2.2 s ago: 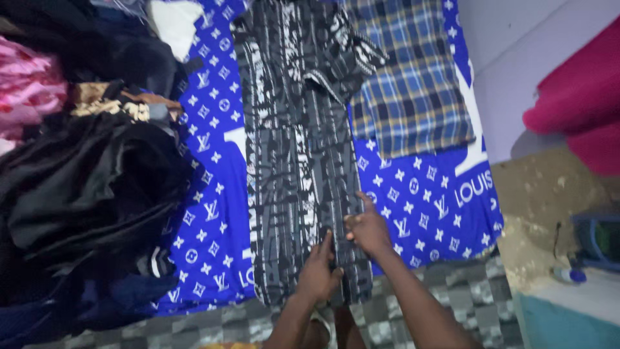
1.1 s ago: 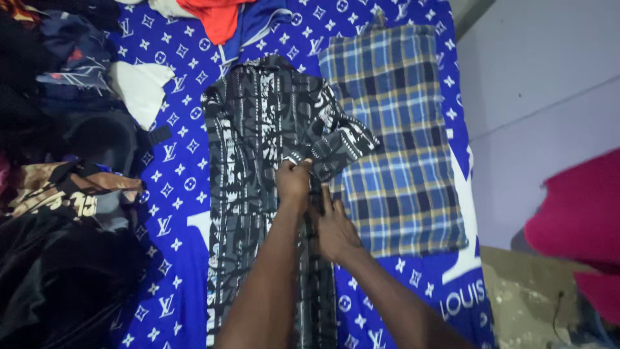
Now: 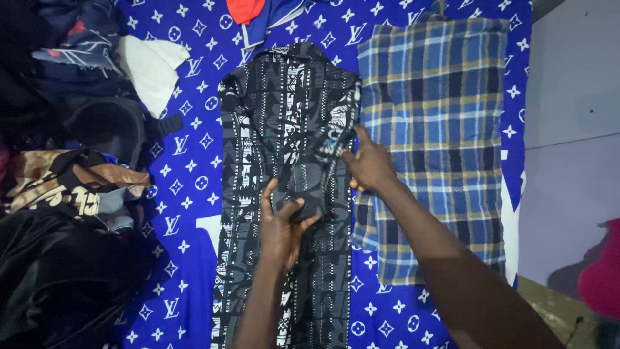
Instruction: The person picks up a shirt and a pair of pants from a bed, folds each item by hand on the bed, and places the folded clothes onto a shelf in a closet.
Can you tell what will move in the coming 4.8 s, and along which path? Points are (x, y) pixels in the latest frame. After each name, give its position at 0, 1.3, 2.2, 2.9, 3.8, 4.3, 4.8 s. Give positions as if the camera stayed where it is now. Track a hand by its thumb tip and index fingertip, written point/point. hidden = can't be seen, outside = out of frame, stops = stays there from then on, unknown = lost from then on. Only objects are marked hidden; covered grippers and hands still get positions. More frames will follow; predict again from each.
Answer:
black and white patterned shirt: (289, 208) (299, 221) (310, 331) outside (290, 271) (281, 260) (298, 275)
left hand: (300, 203)/(275, 181) (260, 268)/(244, 261) outside outside (231, 223)/(220, 218) (205, 209)/(187, 202) outside
right hand: (343, 153)/(356, 127) (360, 220)/(376, 204) outside outside (344, 225)/(354, 208) (343, 198)/(356, 176) outside/(373, 338)

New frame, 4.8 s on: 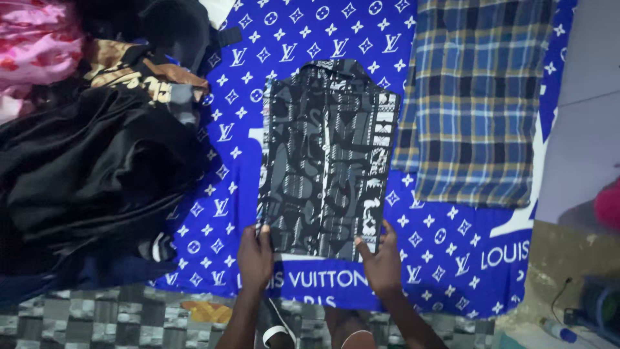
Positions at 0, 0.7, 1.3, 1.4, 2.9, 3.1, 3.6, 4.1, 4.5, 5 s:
black and white patterned shirt: (326, 163) (318, 257) (305, 233) (306, 228) outside outside outside outside outside outside
left hand: (266, 224)/(261, 223) (255, 333)/outside (239, 245)/(252, 247) (237, 223)/(251, 226) outside outside outside outside outside outside
right hand: (358, 239)/(385, 217) (363, 346)/(367, 331) (380, 254)/(368, 247) (378, 220)/(363, 218) outside outside outside outside outside outside

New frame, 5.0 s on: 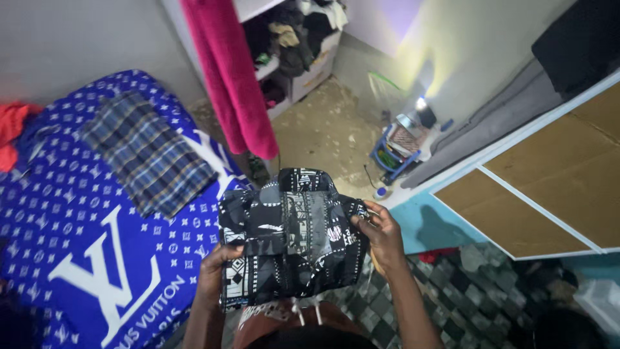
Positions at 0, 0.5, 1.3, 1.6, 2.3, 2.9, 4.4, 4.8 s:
black and white patterned shirt: (293, 240) (322, 174) (360, 47) outside outside outside outside outside
left hand: (237, 253)/(242, 249) (271, 154)/(279, 157) (317, 34)/(323, 39) outside outside outside outside outside
right hand: (355, 220)/(362, 201) (378, 178)/(380, 167) (393, 22)/(388, 31) outside outside outside outside outside

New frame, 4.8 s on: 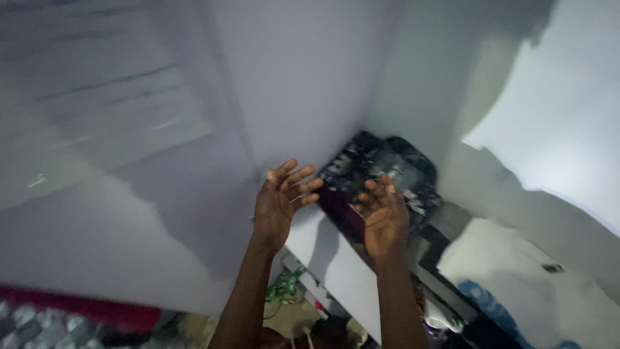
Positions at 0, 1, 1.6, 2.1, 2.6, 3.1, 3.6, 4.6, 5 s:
black satin garment: hidden (59, 68) (59, 68) (59, 68) (59, 68) (59, 68) (59, 68) (69, 58) (31, 20)
left hand: (266, 170)/(293, 160) outside outside outside outside outside outside outside outside
right hand: (395, 189)/(384, 178) (21, 215)/outside outside outside outside outside outside (30, 37)/(36, 38) outside

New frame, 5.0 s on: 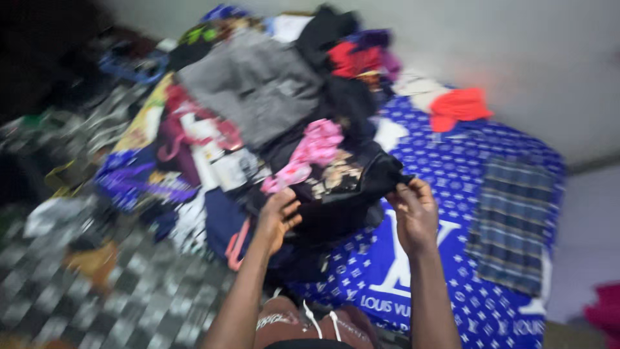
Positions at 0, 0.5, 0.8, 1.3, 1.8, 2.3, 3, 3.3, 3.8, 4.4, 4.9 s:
black satin garment: (334, 208) (497, 237) (526, 226) (595, 246) (555, 245) (456, 268) (448, 265) (482, 266) (480, 274) (525, 262) (506, 240)
left hand: (277, 190)/(288, 186) (427, 228)/(421, 208) (475, 165)/(489, 161) (543, 171)/(541, 167) (484, 234)/(496, 247) (469, 205)/(482, 214) (467, 222)/(461, 221) (488, 207)/(494, 211) (520, 230)/(519, 236) (572, 223)/(570, 212) (527, 203)/(495, 146)
right hand: (402, 187)/(406, 179) outside outside outside outside (577, 311)/(528, 278) (565, 292)/(553, 264) (617, 313)/(596, 277) (560, 303)/(552, 289) outside outside

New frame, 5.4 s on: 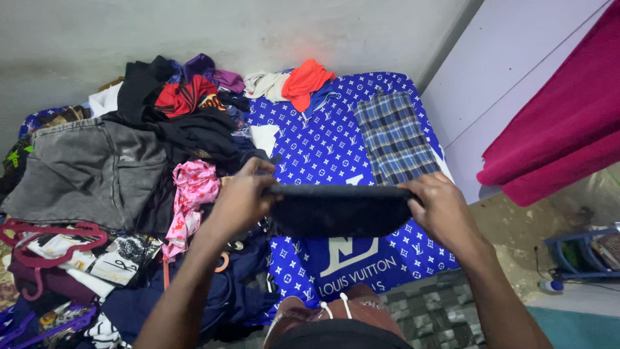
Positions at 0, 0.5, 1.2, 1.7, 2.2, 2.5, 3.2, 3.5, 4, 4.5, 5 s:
black satin garment: (339, 208) (330, 128) (324, 190) (327, 225) (329, 208) (329, 209) (325, 197) (326, 197) (328, 199) (329, 210) (322, 211)
left hand: (276, 197)/(275, 186) (261, 75)/(265, 76) (288, 251)/(287, 245) (304, 313)/(306, 303) (342, 251)/(341, 249) (362, 203)/(355, 202) (344, 166)/(338, 161) (337, 152)/(336, 154) (338, 178)/(325, 171) (350, 193)/(345, 187) (318, 258)/(308, 256)
right hand: (410, 203)/(400, 182) (411, 74)/(402, 60) (383, 237)/(373, 231) (389, 293)/(383, 284) (369, 240)/(375, 231) (367, 222)/(370, 216) (361, 224)/(358, 206) (357, 210)/(359, 195) (357, 203)/(357, 193) (362, 225)/(360, 219) (376, 264)/(377, 262)

